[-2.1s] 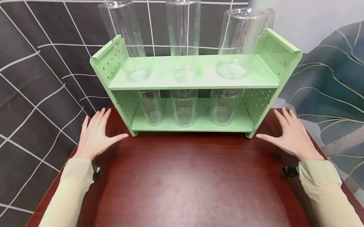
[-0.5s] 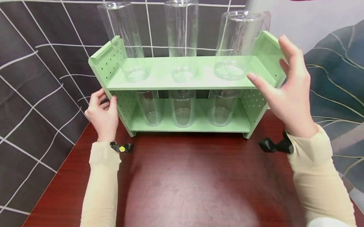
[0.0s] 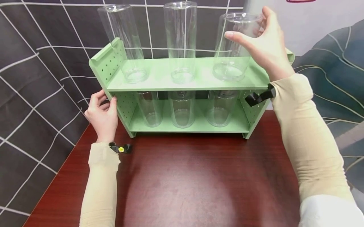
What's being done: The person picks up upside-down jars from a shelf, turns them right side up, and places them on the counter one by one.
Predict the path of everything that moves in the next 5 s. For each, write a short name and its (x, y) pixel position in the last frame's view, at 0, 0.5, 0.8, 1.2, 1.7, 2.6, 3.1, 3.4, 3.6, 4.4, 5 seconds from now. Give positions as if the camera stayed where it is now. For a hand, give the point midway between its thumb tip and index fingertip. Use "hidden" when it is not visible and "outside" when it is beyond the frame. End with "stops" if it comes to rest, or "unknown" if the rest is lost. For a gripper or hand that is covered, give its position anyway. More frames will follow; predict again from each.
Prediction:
wide clear plastic jar: (236, 47) (238, 47) (248, 47) (257, 70) (228, 128) (201, 139) (198, 140) (190, 140) (169, 139) (116, 132) (99, 129)
left hand: (111, 92) (111, 92) (111, 93) (111, 93) (111, 93) (193, 148) (188, 148) (174, 140) (165, 137) (114, 129) (93, 122)
right hand: (252, 18) (249, 21) (263, 21) (272, 53) (237, 117) (211, 132) (213, 135) (225, 130) (247, 116) (270, 92) (270, 92)

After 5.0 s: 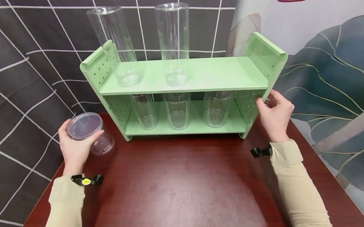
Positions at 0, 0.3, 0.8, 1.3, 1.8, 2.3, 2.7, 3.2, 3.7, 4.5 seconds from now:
tall clear plastic jar: (174, 45) (174, 45) (174, 45) (174, 45) (174, 45) (174, 45) (174, 45) (174, 46) (175, 65) (187, 127)
left hand: (86, 126) (90, 119) (87, 118) (82, 100) (121, 87) (159, 72) (174, 61) (177, 66) (180, 88) (185, 139)

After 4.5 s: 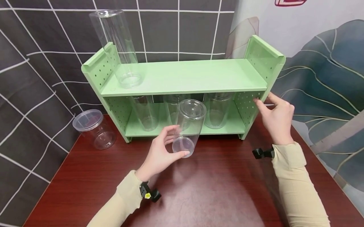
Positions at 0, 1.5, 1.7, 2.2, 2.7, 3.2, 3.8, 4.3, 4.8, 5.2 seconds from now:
tall clear plastic jar: (188, 128) (205, 146) (209, 142) (219, 136) (239, 125) (275, 110) (290, 95) (271, 108) (269, 112) (269, 111)
left hand: (186, 140) (157, 122) (130, 112) (112, 105) (107, 100) (109, 101) stops
right hand: (260, 95) (212, 152) (215, 150) (224, 142) (238, 133) (269, 119) (289, 102) (272, 113) (269, 116) (282, 106)

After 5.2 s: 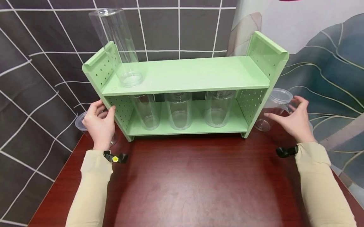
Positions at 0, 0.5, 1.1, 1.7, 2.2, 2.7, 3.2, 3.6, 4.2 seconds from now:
tall clear plastic jar: (119, 48) (119, 48) (119, 48) (119, 48) (119, 47) (119, 48) (126, 49) (135, 51) (162, 55)
right hand: (285, 104) (308, 80) (225, 71) (143, 47) (131, 62) (130, 66) (136, 69) (145, 72) (169, 78)

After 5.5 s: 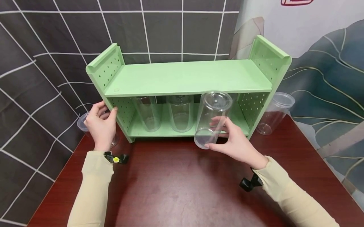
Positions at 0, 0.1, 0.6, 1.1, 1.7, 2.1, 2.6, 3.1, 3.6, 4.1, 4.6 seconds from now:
tall clear plastic jar: (211, 120) (210, 123) (210, 138) (204, 138) (197, 142) (194, 147) (194, 146) (191, 145) (166, 139) (132, 135) (109, 140)
left hand: (113, 103) (113, 104) (114, 103) (122, 111) (177, 136) (189, 148) (190, 150) (190, 150) (168, 146) (136, 142) (112, 146)
right hand: (211, 134) (211, 137) (212, 148) (214, 149) (212, 148) (210, 148) (202, 144) (190, 141) (245, 111) (273, 99) (264, 100)

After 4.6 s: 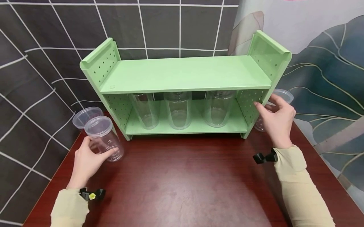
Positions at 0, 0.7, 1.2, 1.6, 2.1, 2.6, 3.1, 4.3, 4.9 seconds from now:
tall clear plastic jar: (106, 138) (104, 130) (107, 123) stops
small clear plastic jar: (146, 110) (146, 110) (146, 110) (146, 110) (146, 110) (146, 110) (146, 110) (142, 114) (147, 119)
left hand: (109, 144) (105, 134) (108, 131) (102, 126) (110, 123) (136, 124) (146, 117) (145, 121) (152, 129)

